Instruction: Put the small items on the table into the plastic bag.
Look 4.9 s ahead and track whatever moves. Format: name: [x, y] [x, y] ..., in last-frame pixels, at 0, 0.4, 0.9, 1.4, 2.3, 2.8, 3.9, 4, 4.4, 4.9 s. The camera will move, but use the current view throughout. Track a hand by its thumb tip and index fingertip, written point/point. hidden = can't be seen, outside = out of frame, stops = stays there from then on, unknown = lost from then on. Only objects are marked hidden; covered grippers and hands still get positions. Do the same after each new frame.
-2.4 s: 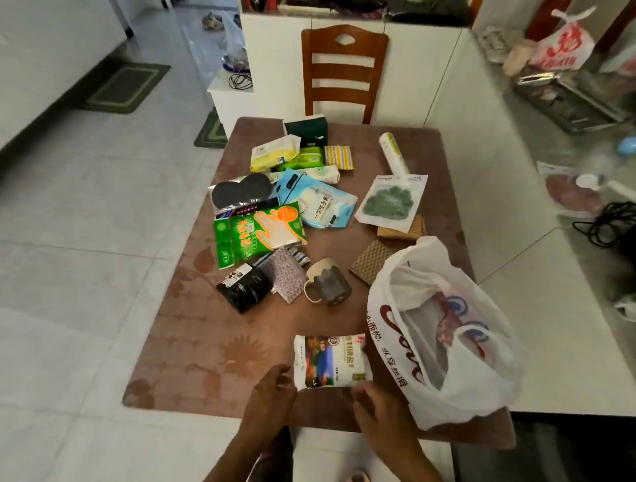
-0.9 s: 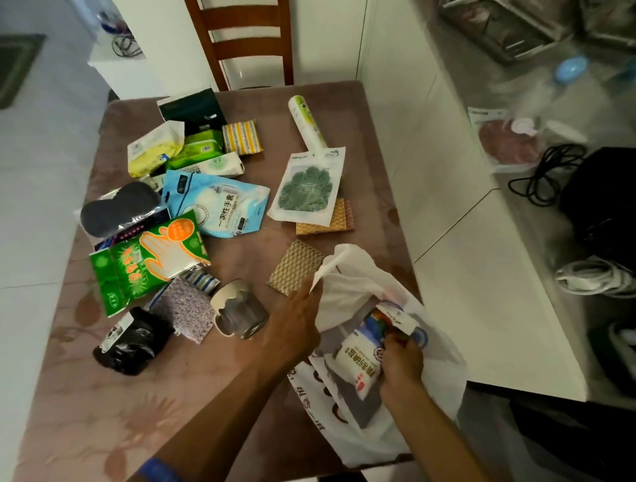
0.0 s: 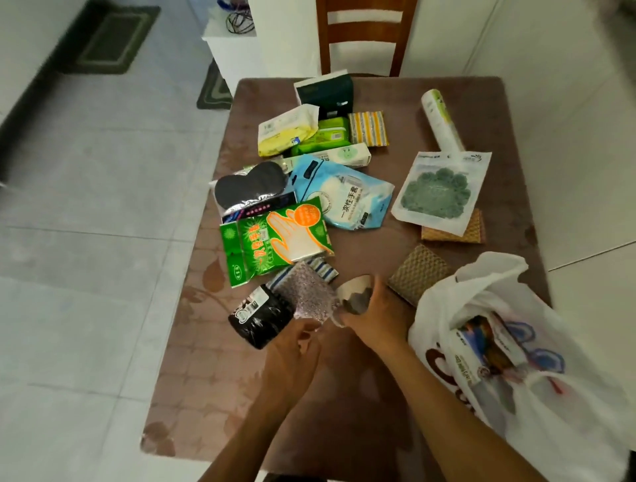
white Dove plastic bag: [517, 373] [517, 373] [517, 373] [517, 373] [530, 383] [545, 387] [545, 387] [545, 387] [505, 391] [459, 366]
gray and beige mug: [356, 296] [532, 365] [475, 322] [462, 314] stops
black garbage bag roll: [261, 316] [261, 316] [261, 316] [275, 307] [523, 368] [536, 343] stops
silvery purple scouring pad: [307, 292] [307, 292] [307, 292] [307, 292] [307, 292] [307, 292] [534, 313] [519, 359] hidden hidden
blue striped scouring pad: [316, 269] [316, 269] [316, 269] [316, 269] [316, 269] [316, 269] [343, 301] [402, 293] [528, 389] [496, 390]
left hand: [320, 333]/[323, 326] [413, 348]/[419, 339] [403, 347]/[406, 335] [289, 330]/[260, 287] [458, 389]/[479, 365] [378, 323]/[385, 308] [360, 323]/[353, 306] [417, 319]/[411, 296] [532, 374]/[543, 360] [430, 269]/[429, 265]
right hand: [337, 308]/[375, 272] [522, 353]/[593, 350] [490, 335]/[525, 321] [399, 342]/[417, 301] [530, 353]/[544, 347] [474, 311]/[466, 292] [536, 337]/[544, 319] [538, 372]/[540, 355] [618, 431]/[619, 407] [558, 270]/[555, 265]

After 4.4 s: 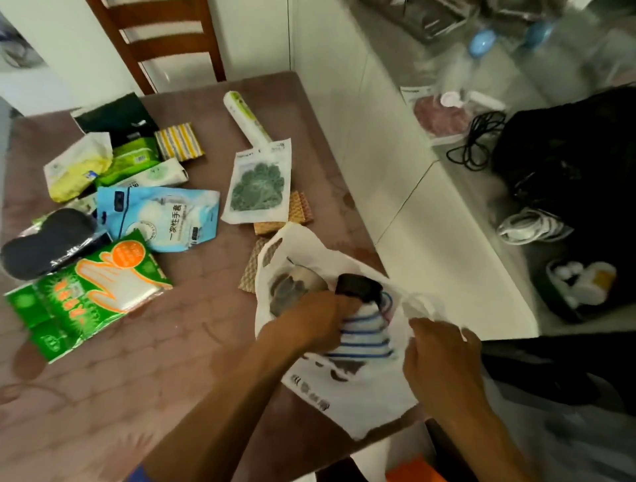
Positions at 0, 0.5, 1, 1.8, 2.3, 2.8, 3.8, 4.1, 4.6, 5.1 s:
white Dove plastic bag: [353, 343] [343, 333] [343, 333] [343, 333] [353, 341] [352, 331] [352, 331] [352, 331] [349, 338] [357, 337]
blue striped scouring pad: [360, 334] [343, 346] [343, 346] [343, 346] [343, 346] [343, 346] [343, 346] [343, 346] [343, 346] hidden
olive tan scouring pad: [252, 266] [252, 266] [253, 266] [322, 359] [324, 357] [324, 357] [324, 357] [324, 357] [324, 357] hidden
golden orange scouring pad: [280, 216] [280, 216] [278, 216] [377, 234] [329, 320] stops
pink scouring pad: [305, 207] [305, 207] [305, 207] [305, 207] [305, 207] [320, 207] [363, 208] [325, 309] [298, 330] [298, 330]
white packet with green drain cover: [258, 183] [258, 183] [258, 183] [258, 183] [258, 183] [256, 182] [154, 219] [121, 269] [260, 307] [385, 337]
left hand: [343, 323]/[353, 306] [242, 264]/[239, 260] [253, 268]/[240, 266] [323, 330]/[330, 328] [259, 271]/[261, 284] [280, 201]/[275, 194] [149, 244]/[148, 229] [122, 300]/[120, 289] [245, 320]/[261, 300] [352, 352]/[367, 330]
right hand: [407, 340]/[409, 320] [327, 229]/[325, 225] [281, 216]/[286, 210] [397, 230]/[405, 216] [325, 270]/[327, 263] [332, 198]/[344, 195] [380, 225]/[381, 211] [325, 299]/[325, 289] [409, 343]/[403, 343] [475, 341]/[486, 347]

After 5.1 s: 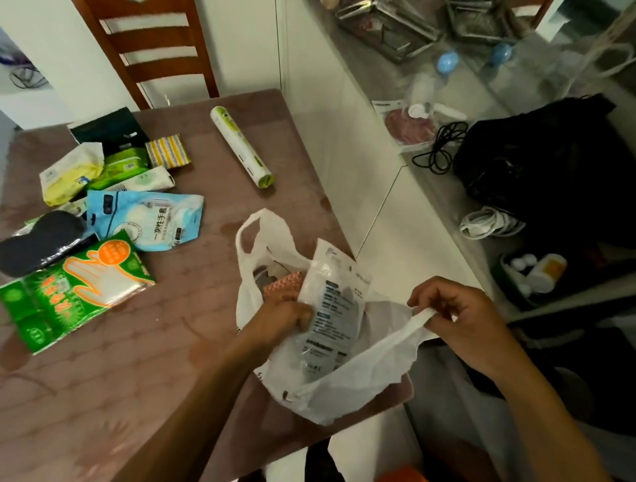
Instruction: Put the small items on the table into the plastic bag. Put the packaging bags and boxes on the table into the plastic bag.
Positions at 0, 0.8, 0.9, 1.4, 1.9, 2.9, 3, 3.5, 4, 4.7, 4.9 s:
white Dove plastic bag: [333, 333] [320, 321] [320, 320] [312, 304] [360, 307] [360, 307] [360, 307] [347, 323] [345, 320] [323, 304] [323, 304]
white packet with green drain cover: [331, 310] [297, 339] [297, 339] [297, 339] [297, 339] [297, 339] [297, 339] [297, 339] [297, 339] hidden hidden
green disposable glove pack: [77, 289] [77, 289] [77, 289] [77, 289] [77, 289] [26, 290] outside [398, 127] [321, 304] [297, 306] [291, 307]
light blue disposable glove pack: [145, 219] [145, 219] [145, 219] [145, 219] [145, 219] [145, 219] [145, 219] [145, 219] [145, 219] [129, 217] [143, 220]
black eye mask pack: [43, 244] [43, 244] [43, 244] [43, 244] [43, 244] [43, 244] [43, 244] [43, 244] [43, 244] [47, 249] [66, 253]
left hand: [307, 329]/[324, 312] [267, 254]/[250, 235] [257, 238]/[253, 236] [212, 211]/[217, 199] [114, 270]/[120, 258] [18, 303]/[11, 291] outside [259, 261]/[256, 182] [206, 239]/[207, 214] [49, 267]/[38, 243] [49, 257]/[30, 232]
right hand: [416, 316]/[419, 317] [357, 319]/[356, 315] [348, 316]/[349, 314] [361, 299]/[356, 300] [103, 307]/[89, 309] [31, 330]/[60, 325] [9, 332]/[64, 292] [357, 193]/[362, 168] [336, 293]/[322, 277] [115, 260]/[116, 222] [137, 260]/[127, 219]

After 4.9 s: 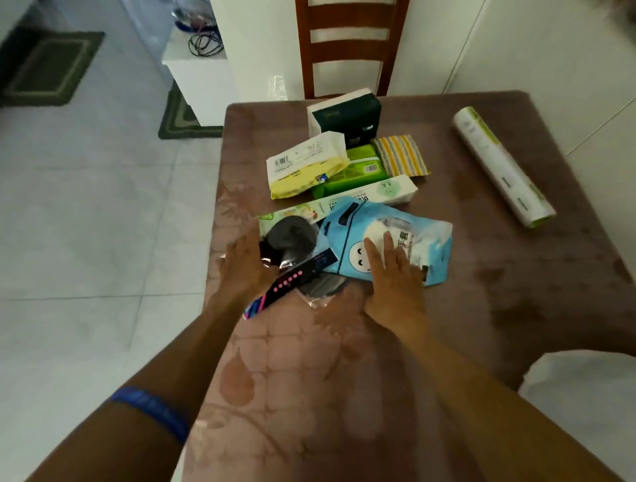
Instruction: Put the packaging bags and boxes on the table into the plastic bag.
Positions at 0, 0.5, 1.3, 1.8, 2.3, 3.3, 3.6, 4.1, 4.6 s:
light blue disposable glove pack: [386, 242] [401, 306] outside outside outside stops
black eye mask pack: [280, 258] [291, 305] hidden outside outside outside stops
black eye mask packs in clear wrap: [322, 287] [322, 287] [322, 287] [322, 287] [322, 287] [322, 287] [335, 247] [425, 220] hidden
left hand: [279, 267]/[261, 230] [280, 314]/[288, 308] unknown
right hand: [370, 292]/[373, 238] [439, 327]/[428, 315] unknown

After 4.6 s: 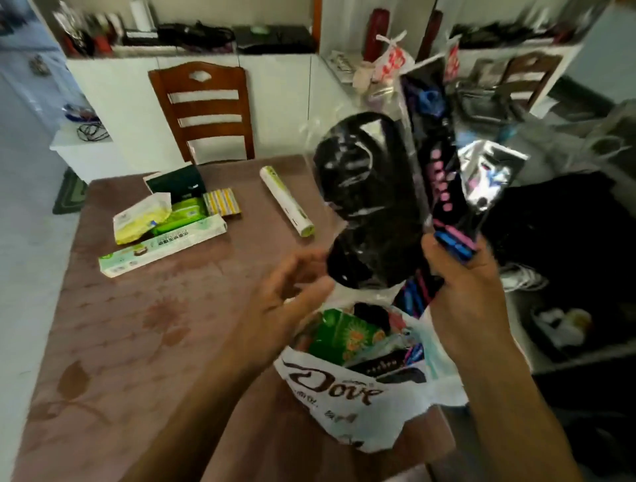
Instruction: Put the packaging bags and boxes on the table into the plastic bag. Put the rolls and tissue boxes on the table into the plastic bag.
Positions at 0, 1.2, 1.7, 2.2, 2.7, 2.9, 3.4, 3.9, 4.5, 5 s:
white Dove plastic bag: [366, 368] [367, 361] [380, 338] [380, 338] [380, 338] [380, 338] [389, 364] [352, 350] [358, 352] [358, 352]
black eye mask packs in clear wrap: [397, 194] [367, 340] stops
long white and green box: [163, 245] [163, 245] [163, 245] [179, 249] [171, 256] [189, 233] [523, 167] [364, 340] [392, 386] [392, 386]
left hand: [337, 281]/[344, 264] [322, 267]/[326, 243] [174, 254]/[174, 241] [151, 267]/[140, 250] [147, 295]/[135, 282] [176, 288]/[160, 266] [368, 317]/[347, 266] [298, 244]/[307, 247] [292, 255]/[294, 236] [272, 247]/[248, 227]
right hand: [422, 238]/[428, 219] [385, 304]/[383, 299] [175, 240]/[180, 224] [180, 290]/[205, 268] [168, 279]/[177, 267] [172, 247]/[173, 234] [497, 234]/[487, 197] [389, 374]/[385, 347] [338, 229]/[335, 232] [295, 221]/[308, 195]

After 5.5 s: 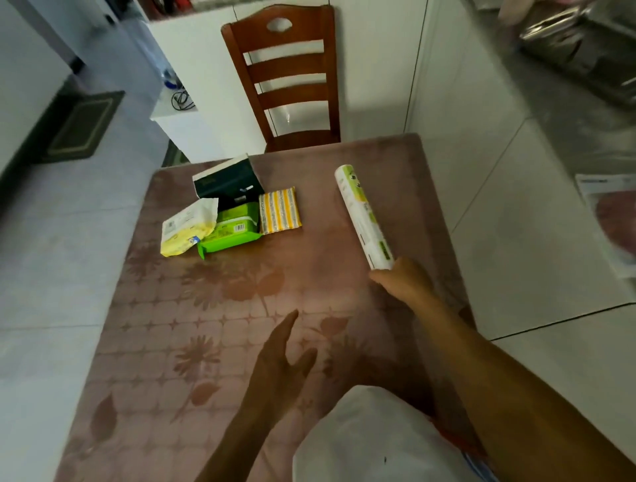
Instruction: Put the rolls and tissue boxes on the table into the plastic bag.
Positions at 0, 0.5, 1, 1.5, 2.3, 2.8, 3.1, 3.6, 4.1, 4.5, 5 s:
white Dove plastic bag: [383, 442] outside outside outside [408, 431] [427, 398] stops
white roll with green label: [365, 219] outside outside outside stops
yellow and white wipes pack: [189, 227] [189, 227] [189, 227] [189, 227] [189, 227] [189, 227] [189, 227] [189, 227] [201, 222] [195, 355] outside
bright green wipes pack: [231, 229] [231, 229] [231, 229] [231, 229] [231, 229] [231, 229] [231, 229] [231, 229] [229, 232] [207, 287] outside
left hand: [311, 348]/[297, 309] outside outside outside outside/[339, 472] outside/[95, 426] [52, 428]/[7, 359] [137, 274]/[121, 232] [202, 245]/[186, 214] [190, 391]/[181, 338] outside

